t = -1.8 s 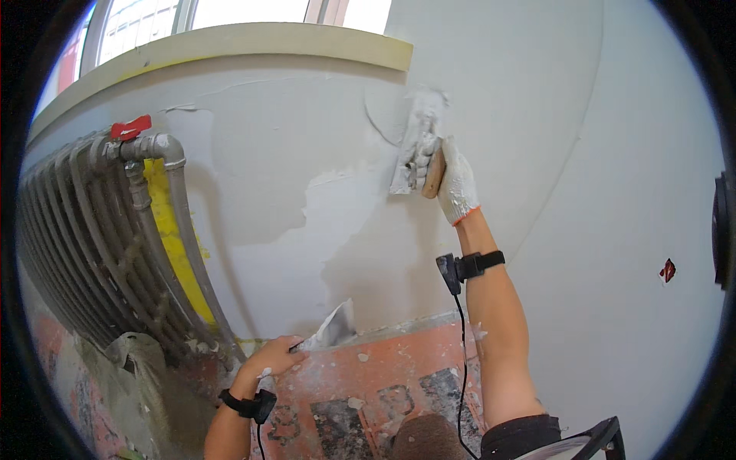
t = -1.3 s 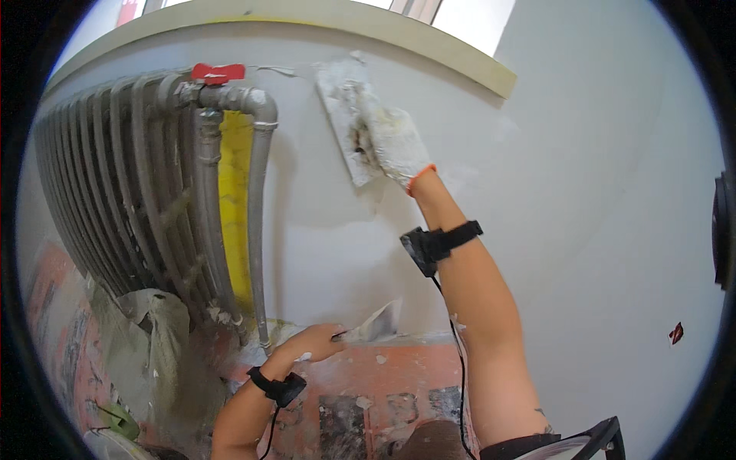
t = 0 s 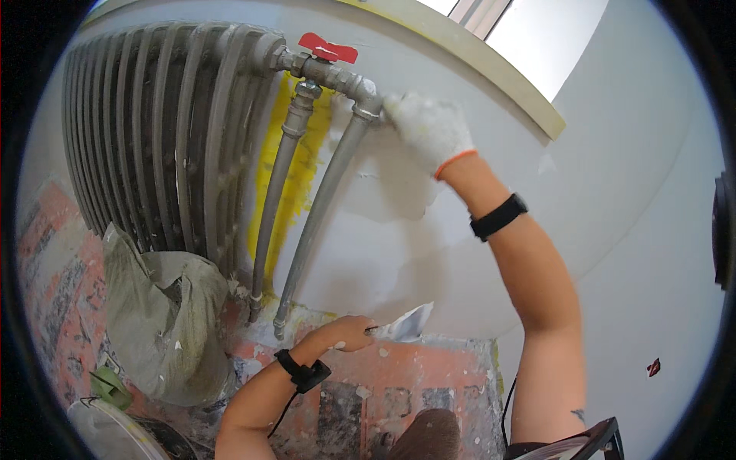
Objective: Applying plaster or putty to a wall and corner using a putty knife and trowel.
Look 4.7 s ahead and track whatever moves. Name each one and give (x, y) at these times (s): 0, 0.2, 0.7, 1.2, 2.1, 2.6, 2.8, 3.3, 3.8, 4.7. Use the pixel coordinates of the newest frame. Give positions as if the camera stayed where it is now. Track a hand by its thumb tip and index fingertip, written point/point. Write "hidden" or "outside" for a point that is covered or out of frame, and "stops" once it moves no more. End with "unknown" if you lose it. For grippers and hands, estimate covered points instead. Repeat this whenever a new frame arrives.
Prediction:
rectangular plastering trowel with wooden handle: (389, 113) (370, 192) (445, 236) (476, 257) (370, 144) (470, 150) (509, 180) (536, 175) (553, 206) (344, 148)
wide metal putty knife: (405, 324) (398, 327) (404, 325) (419, 298) (446, 256) (448, 264) (443, 265) (440, 269) (435, 269) (460, 251)
left hand: (372, 341)/(376, 326) (369, 344)/(374, 333) (372, 349)/(362, 354) (392, 328)/(376, 341) (421, 311)/(414, 317) (420, 314)/(414, 319) (417, 313)/(406, 324) (416, 312)/(402, 324) (409, 311)/(397, 320) (427, 313)/(418, 320)
right hand: (390, 120)/(395, 109) (377, 194)/(373, 190) (459, 242)/(455, 233) (476, 260)/(468, 246) (347, 177)/(352, 164) (458, 158)/(463, 147) (509, 188)/(505, 178) (545, 175)/(535, 169) (571, 206)/(555, 205) (345, 164)/(351, 150)

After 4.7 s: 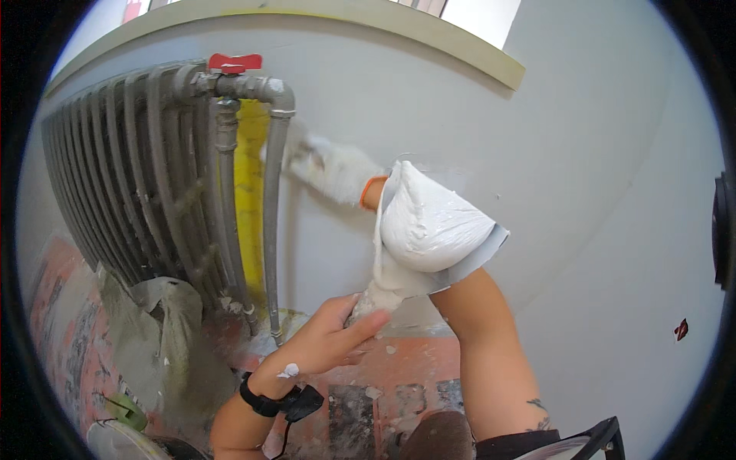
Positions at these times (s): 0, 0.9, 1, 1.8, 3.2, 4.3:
rectangular plastering trowel with wooden handle: (294, 149) (469, 146) (483, 152) (466, 186) (438, 338) (381, 337)
wide metal putty knife: (423, 239) (423, 244) (427, 246) (377, 252) (403, 328) (342, 338)
left hand: (386, 314)/(386, 321) (394, 311)/(395, 320) (395, 311)/(394, 321) (351, 302)/(341, 319) (359, 326)/(374, 310) (347, 379)/(338, 377)
right hand: (295, 165)/(307, 149) (468, 166)/(469, 156) (477, 167)/(477, 157) (478, 186)/(466, 191) (434, 320)/(420, 320) (391, 335)/(392, 337)

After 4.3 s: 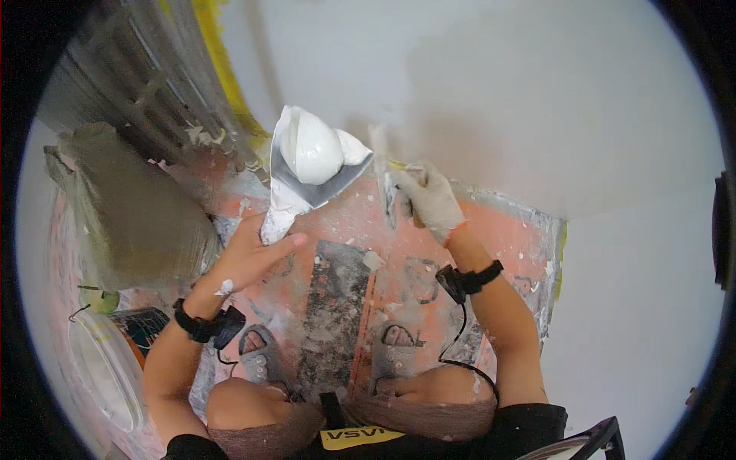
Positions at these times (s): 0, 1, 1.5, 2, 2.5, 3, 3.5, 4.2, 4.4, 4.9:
rectangular plastering trowel with wooden handle: (385, 178) (362, 167) (309, 155) (296, 130) outside (318, 27) (309, 162) (311, 157) (312, 158) (323, 160)
wide metal putty knife: (308, 170) (234, 197) (224, 235) (232, 236) (242, 218) (239, 213) (238, 237) (245, 232) stops
left hand: (304, 242)/(296, 236) (214, 228)/(209, 219) (225, 272)/(223, 267) (233, 278)/(229, 272) (244, 263)/(242, 252) (241, 260)/(240, 253) (240, 274)/(239, 270) (246, 268)/(244, 264) stops
right hand: (399, 178)/(403, 182) (352, 187)/(346, 160) (303, 176)/(299, 166) (274, 153)/(278, 149) (224, 24)/(240, 17) (295, 77)/(298, 63) (299, 189)/(300, 175) (300, 184)/(299, 174) (306, 179)/(304, 167) (313, 181)/(313, 171)

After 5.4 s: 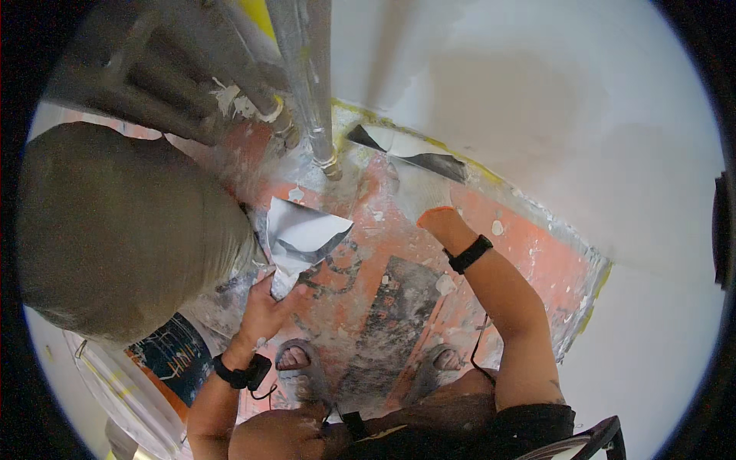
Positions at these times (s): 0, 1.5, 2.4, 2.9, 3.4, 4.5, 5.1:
rectangular plastering trowel with wooden handle: (406, 153) (409, 139) (371, 64) hidden hidden (430, 141) hidden
wide metal putty knife: (301, 238) (254, 232) (266, 235) (279, 232) (287, 234) (291, 241) (320, 233)
left hand: (303, 291)/(299, 277) (282, 281)/(277, 284) (288, 287)/(284, 282) (304, 287)/(299, 278) (306, 294)/(300, 278) (305, 299)/(300, 288) (329, 298)/(322, 284)
right hand: (392, 173)/(391, 154) (395, 165)/(392, 147) (348, 111)/(354, 105) outside unknown

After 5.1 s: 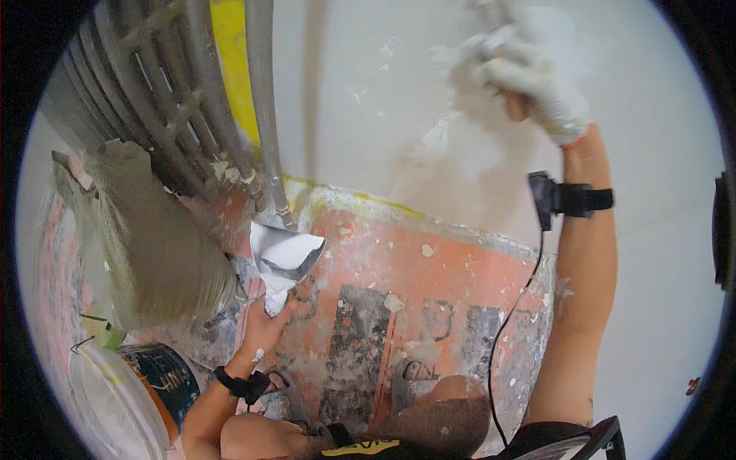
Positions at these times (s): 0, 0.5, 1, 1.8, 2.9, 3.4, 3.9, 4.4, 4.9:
rectangular plastering trowel with wooden handle: (497, 40) (363, 204) (348, 184) (505, 47) (349, 269) (378, 219) (428, 136) (391, 201) (364, 199)
wide metal putty knife: (282, 259) (269, 262) (266, 276) (314, 275) (295, 261) (293, 274) (309, 273) (295, 268) (289, 284)
left hand: (293, 306)/(287, 300) (283, 308)/(276, 303) (280, 315)/(276, 311) (303, 319)/(298, 305) (294, 271)/(303, 253) (274, 301)/(264, 287) (290, 308)/(277, 290) (286, 311)/(278, 296) (280, 321)/(273, 308)
right hand: (491, 67)/(479, 64) (357, 227)/(353, 219) (337, 213)/(335, 196) (497, 130)/(490, 114) (349, 292)/(338, 274) (374, 242)/(373, 235) (423, 176)/(420, 169) (385, 229)/(384, 221) (356, 218)/(358, 213)

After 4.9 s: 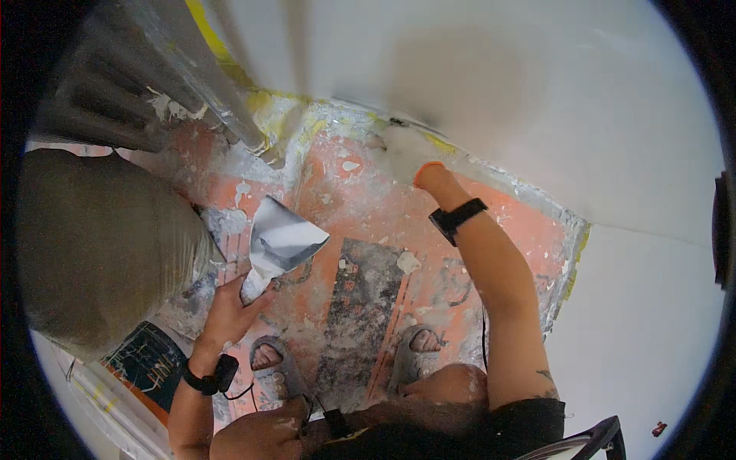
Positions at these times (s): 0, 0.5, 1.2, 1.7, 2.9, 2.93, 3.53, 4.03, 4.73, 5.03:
rectangular plastering trowel with wooden handle: (389, 121) (358, 128) (410, 157) (435, 117) (500, 119) (516, 114) (560, 206) (486, 236) (543, 250) (497, 232)
wide metal putty knife: (279, 242) (288, 238) (295, 236) (293, 245) (318, 263) (324, 260) (420, 282) (470, 215) (428, 181) (499, 177)
left hand: (269, 296)/(260, 275) (276, 298)/(267, 274) (286, 296)/(279, 276) (282, 302)/(272, 280) (310, 327)/(297, 309) (315, 325)/(302, 308) (403, 355)/(374, 326) (443, 324)/(413, 302) (320, 224)/(344, 183) (399, 248)/(425, 212)
right hand: (375, 147)/(378, 139) (345, 161)/(345, 145) (398, 179)/(398, 168) (416, 152)/(419, 147) (481, 157)/(479, 142) (497, 154)/(494, 140) (578, 227)/(578, 195) (502, 225)/(489, 204) (536, 244)/(513, 242) (491, 233)/(462, 215)

